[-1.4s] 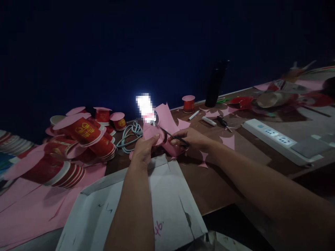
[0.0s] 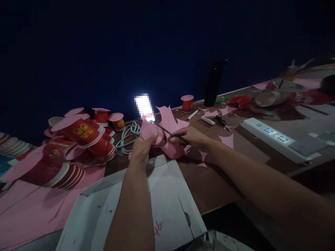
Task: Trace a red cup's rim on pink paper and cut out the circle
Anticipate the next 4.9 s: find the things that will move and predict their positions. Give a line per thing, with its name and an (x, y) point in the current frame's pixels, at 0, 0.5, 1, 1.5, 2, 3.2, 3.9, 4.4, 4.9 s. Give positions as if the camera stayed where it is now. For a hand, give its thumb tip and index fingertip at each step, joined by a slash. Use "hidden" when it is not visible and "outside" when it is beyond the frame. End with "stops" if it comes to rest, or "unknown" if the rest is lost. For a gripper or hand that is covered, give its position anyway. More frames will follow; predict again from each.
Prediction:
pink paper sheet with scalloped edge: (171, 130) (172, 128) (172, 129) (179, 131) stops
left hand: (159, 133)/(156, 131) (158, 133)/(156, 130) (157, 132)/(154, 130) (155, 132)/(151, 131) (157, 134)/(154, 135) (154, 131)/(150, 132) stops
right hand: (170, 141)/(168, 140) (170, 140)/(168, 139) (170, 141)/(169, 140) (169, 139)/(169, 140) (170, 137)/(171, 132) (168, 134)/(168, 137) (165, 141)/(163, 137) stops

